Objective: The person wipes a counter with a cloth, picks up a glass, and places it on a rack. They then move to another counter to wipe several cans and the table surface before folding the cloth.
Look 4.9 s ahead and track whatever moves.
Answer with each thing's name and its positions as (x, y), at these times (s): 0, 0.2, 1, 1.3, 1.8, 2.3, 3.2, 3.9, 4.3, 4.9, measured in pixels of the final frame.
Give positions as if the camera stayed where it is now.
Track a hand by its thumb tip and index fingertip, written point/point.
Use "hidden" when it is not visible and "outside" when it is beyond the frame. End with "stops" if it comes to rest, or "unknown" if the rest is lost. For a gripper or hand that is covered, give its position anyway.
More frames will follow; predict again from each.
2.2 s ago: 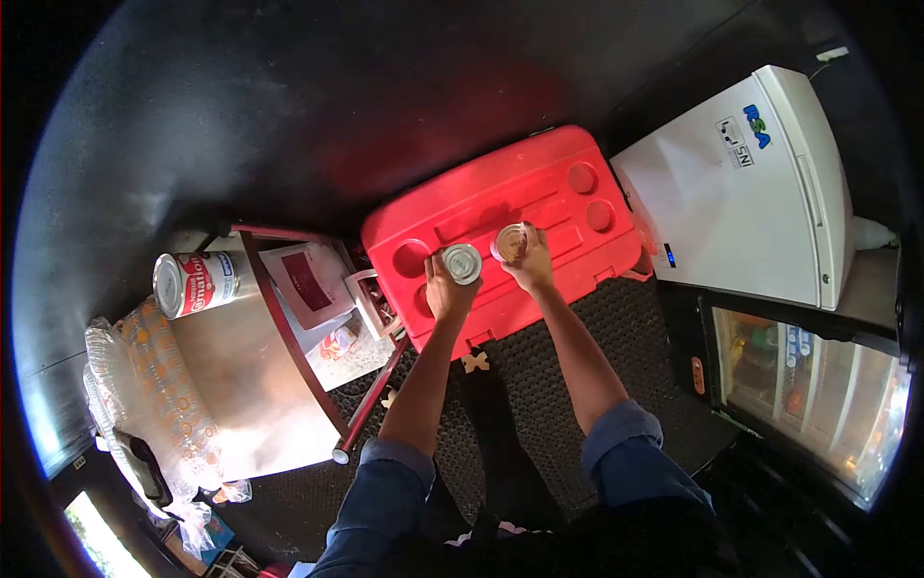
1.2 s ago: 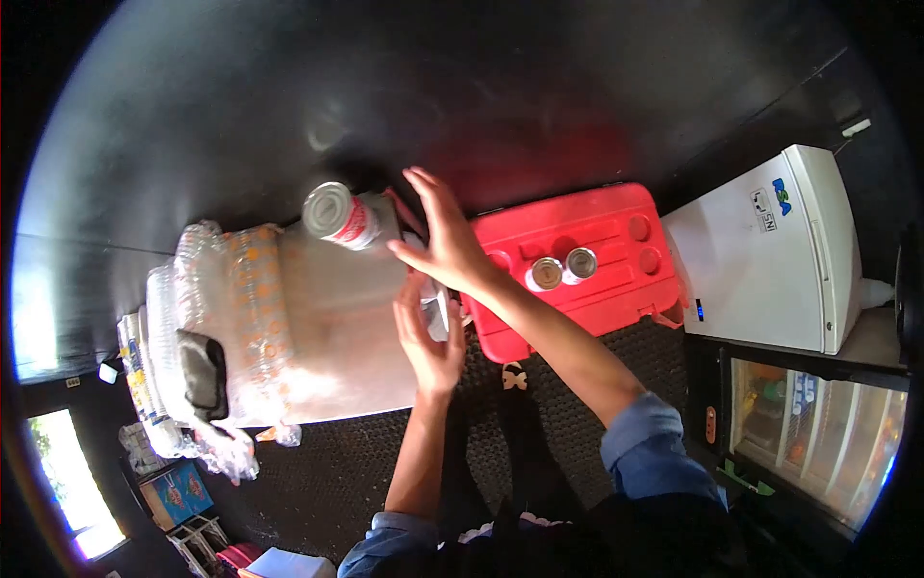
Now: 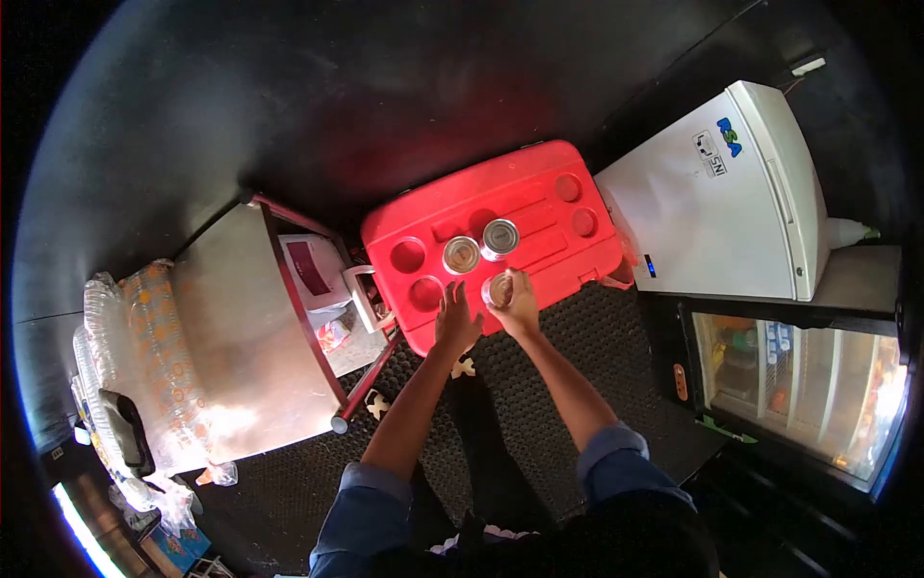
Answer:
dark grey cloth: (127, 432) (127, 432) (127, 432) (127, 432) (101, 485) hidden (178, 419) (206, 301) (243, 284) (225, 334)
left hand: (481, 314)/(461, 278) (479, 314)/(457, 274) (348, 418)/(324, 381) (170, 545)/(150, 529) (135, 553)/(120, 539) unknown
right hand: (489, 304)/(507, 270) (481, 293)/(501, 261) (416, 358)/(422, 324) (156, 477)/(136, 441) (81, 471)/(69, 449) unknown

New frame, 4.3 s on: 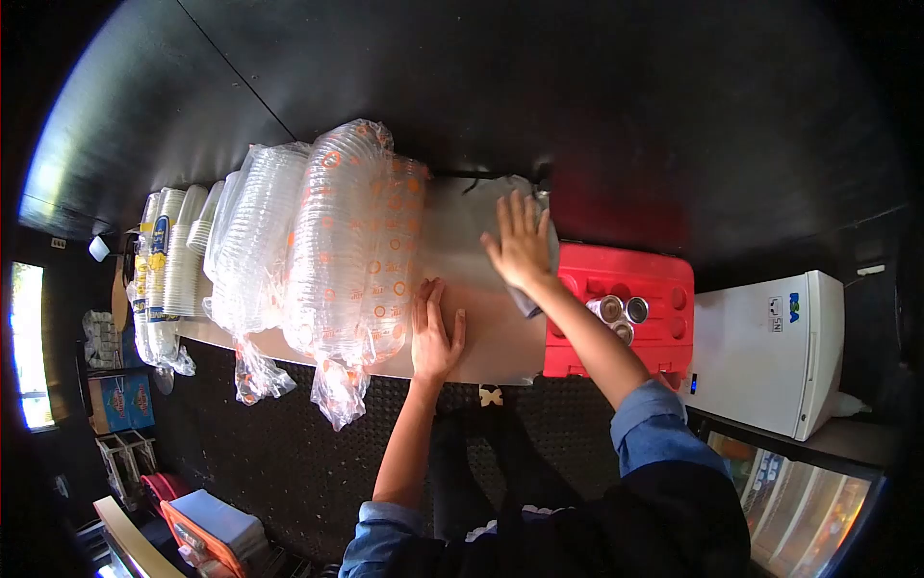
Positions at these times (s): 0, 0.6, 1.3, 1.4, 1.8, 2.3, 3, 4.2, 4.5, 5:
dark grey cloth: (517, 243) (476, 267) (512, 306) (456, 338) (479, 330) (458, 277) (530, 265) (430, 346) (514, 320) (471, 258)
left hand: (459, 312)/(440, 282) (437, 364)/(440, 341) (324, 361)/(309, 311) (326, 358)/(310, 308) (326, 339)/(304, 289) (324, 325)/(310, 275) (323, 331)/(308, 284) (333, 352)/(312, 307) (439, 415)/(449, 395) (427, 384)/(429, 344)
right hand: (483, 239)/(498, 201) (450, 287)/(437, 250) (472, 291)/(504, 265) (421, 339)/(441, 306) (449, 338)/(472, 303) (425, 276)/(444, 240) (511, 235)/(545, 217) (405, 375)/(412, 345) (478, 314)/(503, 287) (435, 244)/(441, 210)

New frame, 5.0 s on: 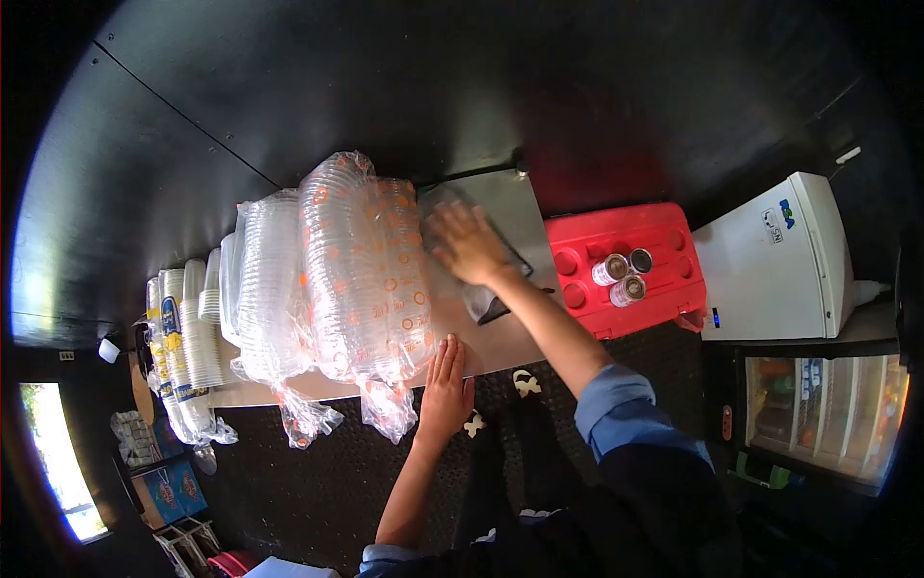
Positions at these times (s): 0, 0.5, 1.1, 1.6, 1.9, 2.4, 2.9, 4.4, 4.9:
dark grey cloth: (474, 253) (515, 302) (535, 307) (521, 317) (528, 258) (483, 255) (500, 317) (537, 475) (452, 552)
left hand: (467, 381)/(458, 342) (469, 391)/(462, 357) (451, 453)/(454, 439) (477, 409)/(471, 380) (468, 384)/(457, 351) (463, 383)/(457, 347) (453, 424)/(450, 402) (515, 540)/(531, 501) outside
right hand: (437, 249)/(433, 216) (487, 309)/(494, 270) (501, 324)/(525, 290) (496, 347)/(516, 310) (500, 249)/(526, 219) (446, 256)/(449, 221) (466, 320)/(491, 287) (583, 522)/(548, 505) outside

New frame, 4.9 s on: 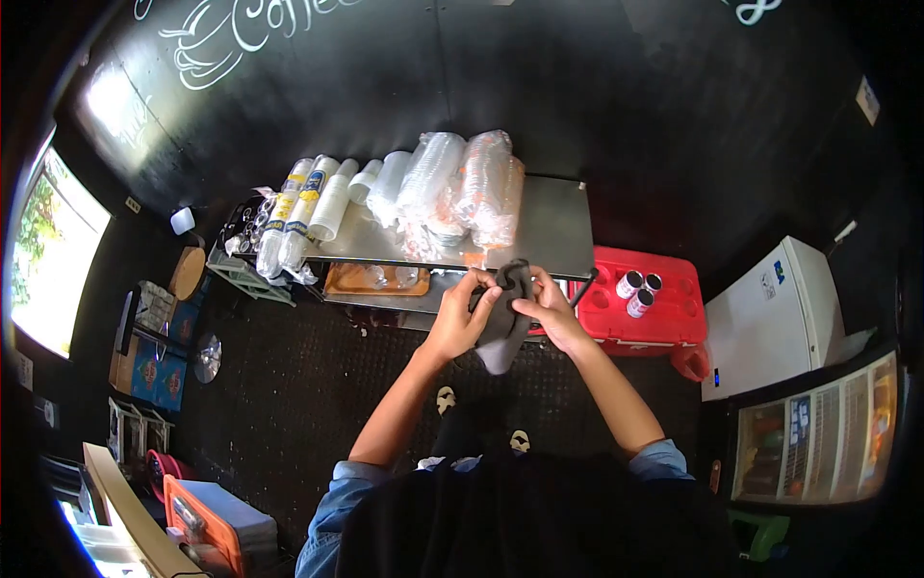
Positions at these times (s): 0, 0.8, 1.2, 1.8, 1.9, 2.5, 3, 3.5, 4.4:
red and white milk can: (640, 302) (640, 302) (640, 302) (640, 302) (640, 302) (640, 302) (641, 300) (657, 297) (401, 205)
dark grey cloth: (502, 314) (405, 144) (422, 183) (422, 173) (419, 180) (419, 180) hidden hidden (419, 179)
left hand: (497, 288)/(489, 285) (370, 165)/(363, 147) (384, 178)/(378, 164) (417, 192)/(413, 170) (432, 189)/(432, 169) (640, 288)/(641, 281) (633, 300)/(632, 287) (661, 289)/(656, 270) (418, 208)/(406, 191)
right hand: (515, 303)/(514, 273) (422, 148)/(422, 141) (429, 168)/(432, 162) (421, 183)/(423, 169) (437, 186)/(442, 179) (643, 298)/(647, 293) (630, 297)/(654, 294) (653, 297)/(670, 287) (435, 168)/(444, 169)

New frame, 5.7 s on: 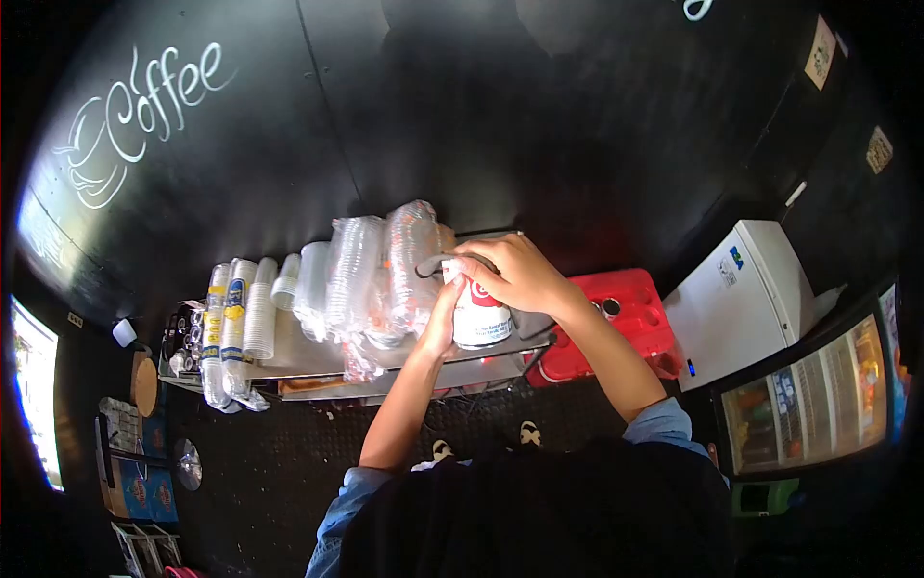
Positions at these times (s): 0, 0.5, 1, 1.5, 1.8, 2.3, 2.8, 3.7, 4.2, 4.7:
red and white milk can: (479, 306) (538, 291) (521, 312) (517, 306) (510, 285) (521, 263) (525, 286) (502, 258) (530, 273) (546, 310)
dark grey cloth: (450, 263) (537, 238) (537, 237) (522, 253) (537, 246) (545, 313) (528, 221) (565, 266) (548, 335) (551, 283)
left hand: (457, 274)/(482, 270) (528, 264)/(548, 265) (510, 270)/(528, 265) (514, 280)/(523, 273) (503, 268)/(512, 258) (549, 271)/(497, 241) (506, 272)/(512, 257) (504, 257)/(505, 251) (562, 281)/(516, 245) (577, 314)/(555, 285)
right hand: (459, 268)/(460, 267) (569, 256)/(557, 236) (533, 292)/(519, 263) (537, 269)/(530, 263) (548, 286)/(558, 247) (572, 278)/(547, 271) (567, 250)/(537, 257) (536, 300)/(544, 276) (563, 287)/(550, 292) (566, 287)/(559, 265)

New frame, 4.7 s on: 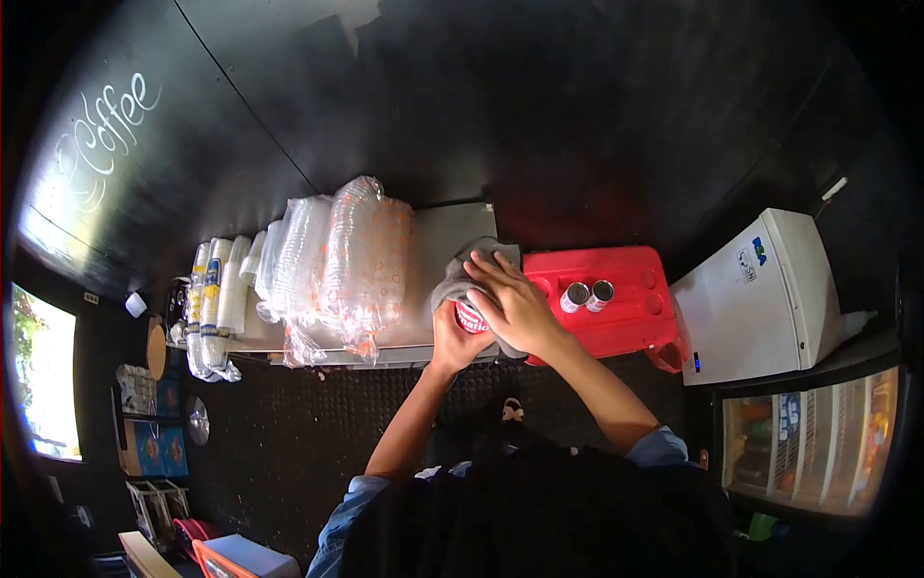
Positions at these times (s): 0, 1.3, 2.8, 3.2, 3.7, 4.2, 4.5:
red and white milk can: (471, 312) (470, 240) (473, 209) stops
dark grey cloth: (476, 282) (483, 291) (509, 263) (583, 268) (636, 312) (628, 331) (636, 332)
left hand: (500, 325)/(476, 287) (488, 245)/(456, 215) (498, 247)/(506, 248) (571, 240)/(575, 241) (641, 269)/(640, 265) (583, 305)/(572, 278) (584, 305)/(571, 283)
right hand: (474, 296)/(475, 266) (497, 260)/(484, 257) (519, 262)/(513, 251) (592, 295)/(593, 287) (643, 333)/(629, 318) (617, 329)/(618, 311) (621, 329)/(624, 316)

